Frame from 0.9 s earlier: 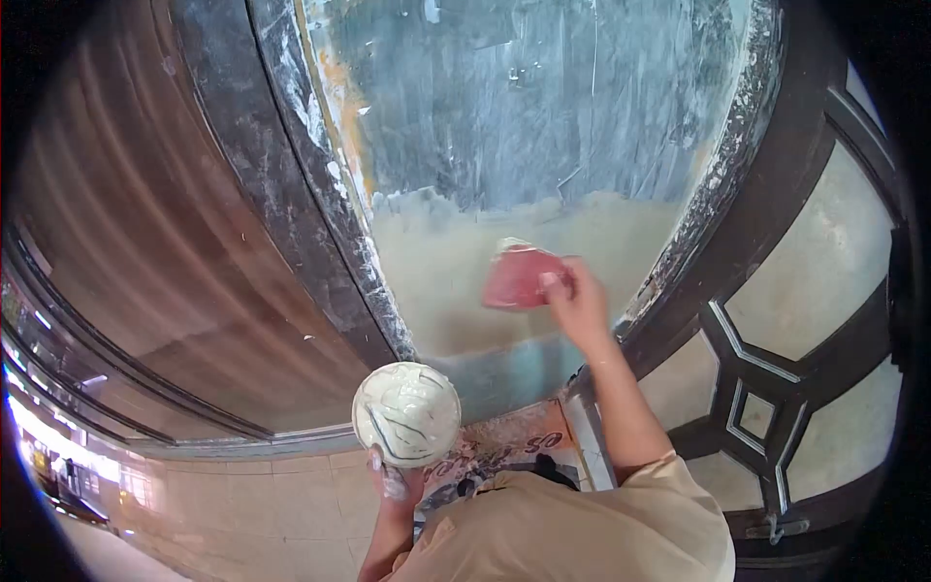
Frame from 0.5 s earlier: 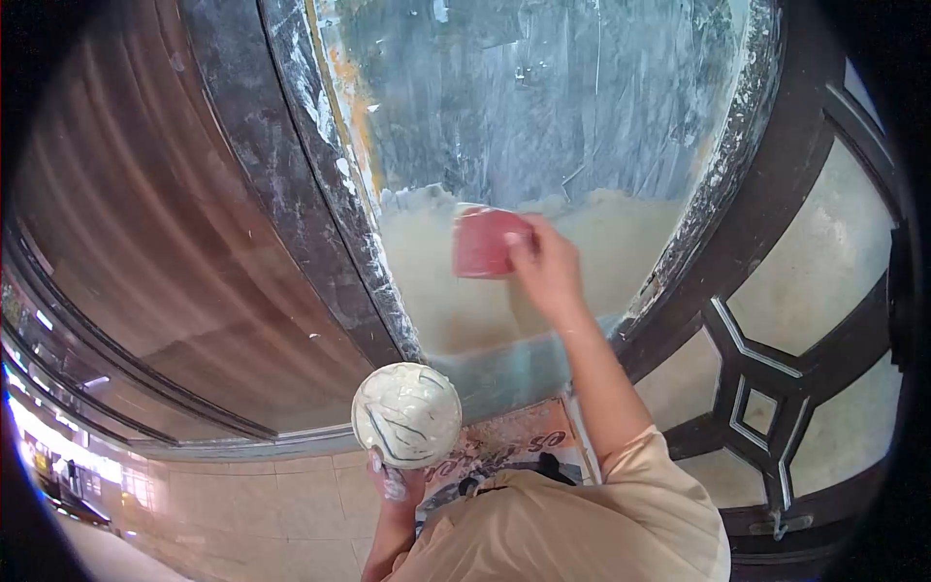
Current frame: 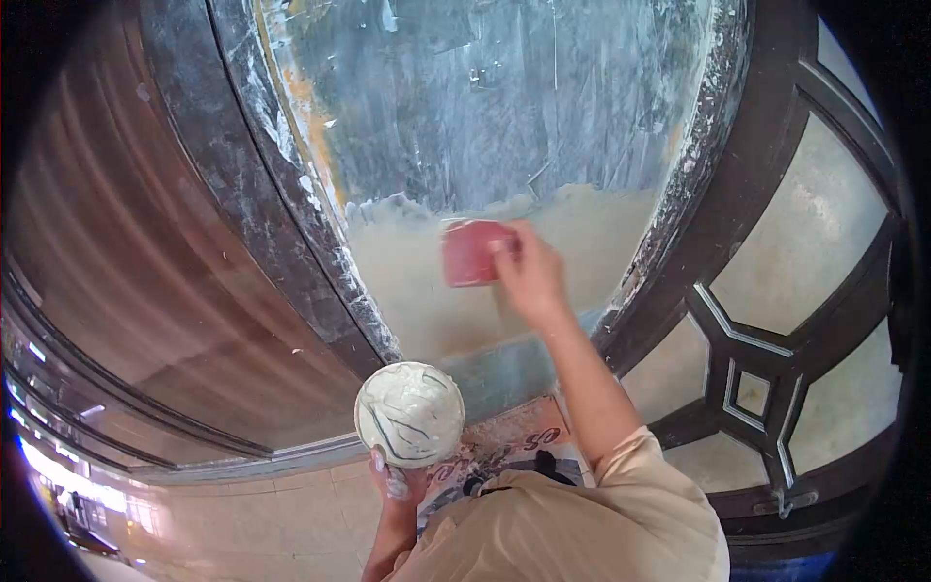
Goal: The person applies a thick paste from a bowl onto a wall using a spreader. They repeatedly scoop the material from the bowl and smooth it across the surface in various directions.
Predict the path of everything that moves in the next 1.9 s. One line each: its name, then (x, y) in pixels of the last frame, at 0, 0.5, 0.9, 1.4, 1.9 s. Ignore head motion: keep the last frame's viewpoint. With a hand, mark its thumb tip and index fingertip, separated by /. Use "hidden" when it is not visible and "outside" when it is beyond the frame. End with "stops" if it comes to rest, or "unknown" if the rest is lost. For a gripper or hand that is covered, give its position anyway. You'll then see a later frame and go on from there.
red plastic spreader: (477, 253) (429, 277) (602, 256) (455, 298) (605, 304)
white bowl of paste: (410, 413) (420, 406) (434, 407) (428, 416) (478, 385)
left hand: (370, 452)/(392, 415) (381, 445)/(398, 408) (403, 451)/(411, 413) (405, 467)/(404, 425) (446, 429)/(451, 392)
right hand: (500, 244)/(509, 231) (454, 280)/(457, 261) (622, 251)/(625, 245) (473, 293)/(475, 286) (619, 306)/(616, 305)

